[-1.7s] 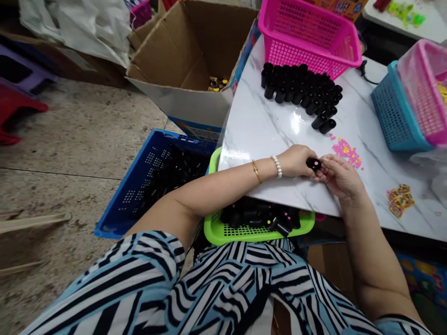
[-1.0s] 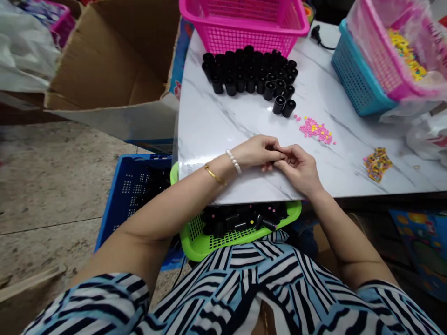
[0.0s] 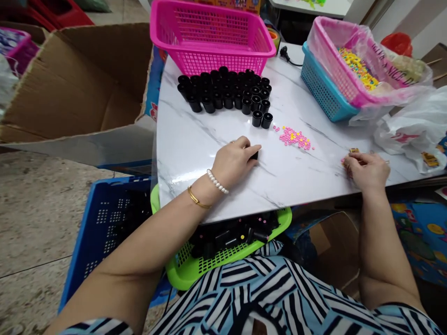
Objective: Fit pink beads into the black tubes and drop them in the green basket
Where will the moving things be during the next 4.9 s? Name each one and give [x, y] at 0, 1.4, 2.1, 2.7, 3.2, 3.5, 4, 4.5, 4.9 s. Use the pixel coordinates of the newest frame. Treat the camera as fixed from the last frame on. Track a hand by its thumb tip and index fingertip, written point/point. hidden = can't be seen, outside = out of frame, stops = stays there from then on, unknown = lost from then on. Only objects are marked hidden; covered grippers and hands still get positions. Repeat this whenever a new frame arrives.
black tube: [254, 155] [269, 165] [272, 166] [273, 166] [271, 166] [271, 167] [268, 166] [264, 168] [263, 172]
pink bead: hidden [291, 171] hidden hidden hidden hidden [271, 164] hidden hidden
left hand: [255, 160]/[260, 148] [269, 174]/[270, 161] [272, 175]/[272, 166] [272, 173]/[271, 166] [273, 173]/[271, 167] [275, 171]/[270, 166] [270, 172]/[269, 164] [270, 160]/[267, 168] [271, 162]/[268, 171]
right hand: [346, 156]/[348, 154] [292, 171]/[290, 165] [286, 166]/[287, 165] [270, 165]/[272, 164] [269, 165]/[274, 162] [268, 164]/[275, 162] [269, 173]/[269, 155] [263, 174]/[263, 163] [262, 174]/[262, 167]

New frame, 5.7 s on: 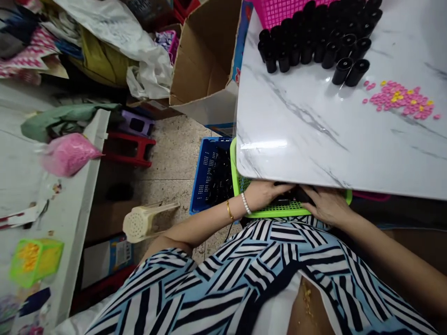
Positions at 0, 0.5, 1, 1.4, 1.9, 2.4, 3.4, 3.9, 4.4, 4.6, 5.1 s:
black tube: [342, 72] [342, 72] [342, 72] [342, 72] [337, 95] [348, 143] [348, 145] [350, 147] [343, 135] [329, 129] [321, 113]
pink bead: hidden hidden hidden hidden hidden hidden hidden [355, 145] [345, 138] [341, 136] [332, 129]
left hand: [281, 189]/[292, 184] [264, 191]/[270, 178] [261, 190]/[263, 183] [325, 97]/[324, 77] [341, 106]/[343, 92] [343, 152]/[347, 142] [347, 154]/[346, 146] [348, 155]/[347, 147] [340, 146]/[343, 139] [329, 136]/[332, 131] [318, 122]/[330, 113]
right hand: [304, 200]/[297, 180] [316, 193]/[315, 176] [362, 206]/[357, 196] [442, 115]/[446, 111] [412, 137]/[412, 138] [357, 165]/[355, 158] [345, 141]/[350, 140] [354, 134]/[358, 131] [354, 132]/[357, 135] [367, 135]/[368, 137] [357, 133]/[356, 131]

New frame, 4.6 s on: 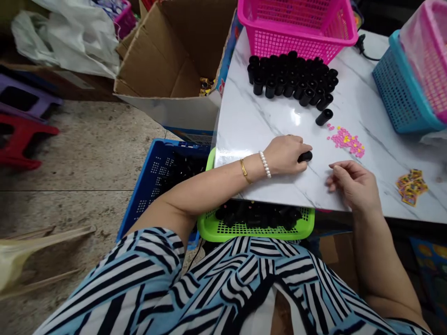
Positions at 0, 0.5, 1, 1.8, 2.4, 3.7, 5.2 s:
black tube: [305, 156] [301, 143] [307, 153] [308, 156] [309, 156] [312, 162] hidden
pink bead: [315, 163] [308, 157] [309, 160] [309, 166] hidden hidden hidden
left hand: [305, 162]/[306, 158] [298, 150]/[306, 143] [304, 158]/[309, 153] [302, 160]/[309, 156] [301, 160]/[310, 156] [306, 166]/[309, 165] unknown
right hand: [332, 165]/[330, 166] [323, 162]/[322, 160] [313, 161]/[312, 162] [315, 166]/[315, 163] [317, 170]/[318, 170] [314, 162]/[315, 160] [319, 169]/[320, 171]

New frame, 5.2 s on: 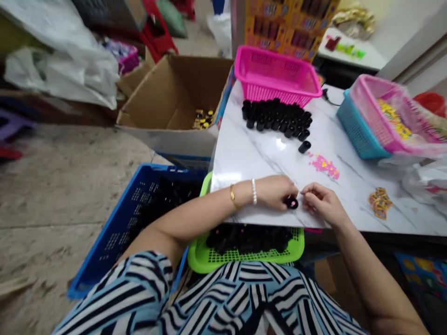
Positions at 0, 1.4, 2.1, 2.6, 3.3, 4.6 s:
black tube: [305, 147] [297, 190] [295, 200] [295, 202] stops
pile of pink and yellow beads: [325, 167] [320, 167] [317, 175] stops
right hand: [306, 189]/[307, 191] [309, 197]/[315, 174] [322, 207]/[318, 197] [313, 209]/[312, 204] [301, 201]/[300, 198] [298, 207]/[301, 197]

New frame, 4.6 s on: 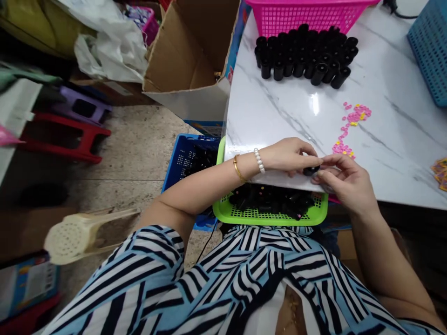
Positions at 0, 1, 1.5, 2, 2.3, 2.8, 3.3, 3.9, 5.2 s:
bunch of black tubes: hidden hidden hidden hidden [305, 71] [301, 79] [295, 118] [295, 150] [293, 148]
left hand: [320, 164]/[318, 164] [290, 218]/[292, 208] [273, 85]/[264, 72] [256, 4]/[260, 39] [275, 23]/[275, 48] [298, 51]/[298, 61] [301, 90]/[301, 89] [298, 146]/[293, 134] [310, 175]/[309, 169]
right hand: [317, 172]/[322, 162] [360, 178]/[360, 171] [349, 168]/[352, 165] [377, 67]/[372, 75] [336, 57]/[341, 62] [310, 64]/[314, 63] [301, 93]/[298, 88] [304, 141]/[302, 132] [333, 175]/[337, 170]

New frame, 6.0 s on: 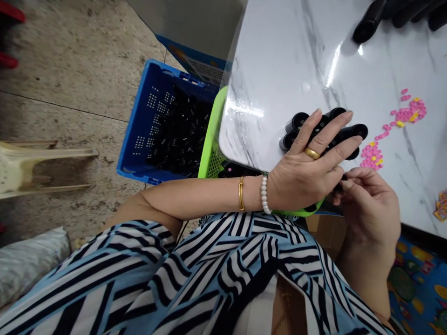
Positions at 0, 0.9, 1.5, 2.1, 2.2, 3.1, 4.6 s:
black tube: [340, 184] [336, 188] [334, 190] [336, 189] [334, 188] [333, 190] hidden
left hand: [347, 174]/[332, 179] [354, 180]/[347, 170] [327, 195]/[348, 183] [330, 192]/[338, 178] [332, 192]/[337, 178] [332, 189]/[331, 178] [300, 169]/[303, 158]
right hand: [338, 182]/[347, 175] [351, 187]/[352, 183] [340, 183]/[340, 171] [343, 195]/[344, 194] [342, 191]/[343, 189] [334, 181]/[343, 180] [341, 197]/[345, 190]

